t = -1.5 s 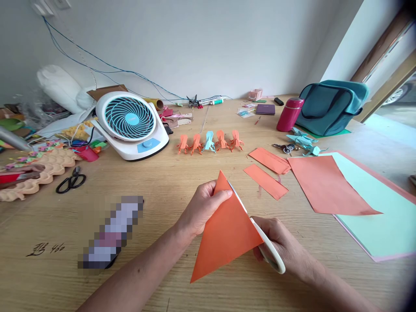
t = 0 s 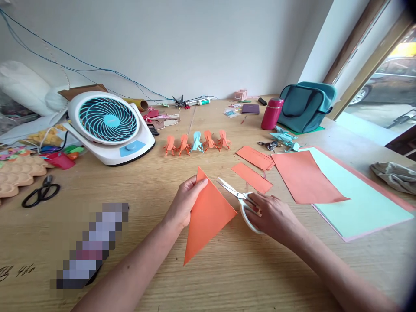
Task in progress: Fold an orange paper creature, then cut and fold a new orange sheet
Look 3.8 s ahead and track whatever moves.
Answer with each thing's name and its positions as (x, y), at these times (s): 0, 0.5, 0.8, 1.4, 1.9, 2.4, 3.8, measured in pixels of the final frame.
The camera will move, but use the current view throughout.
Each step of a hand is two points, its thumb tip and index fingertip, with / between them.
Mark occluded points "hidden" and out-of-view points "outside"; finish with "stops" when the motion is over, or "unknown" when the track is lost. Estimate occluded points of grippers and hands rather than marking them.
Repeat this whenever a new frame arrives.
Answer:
folded orange paper triangle: (209, 215) (204, 213) (208, 216) (231, 251) (231, 251) (210, 222) (216, 204)
left hand: (211, 180)/(206, 188) (206, 177)/(203, 182) (210, 180)/(207, 185) (241, 209)/(234, 213) (235, 207)/(228, 212) (213, 185)/(208, 189) (216, 184)/(218, 185)
right hand: (247, 208)/(255, 212) (249, 200)/(253, 199) (247, 203)/(251, 203) (233, 217)/(241, 227) (235, 218)/(247, 230) (234, 220)/(248, 232) (240, 205)/(248, 212)

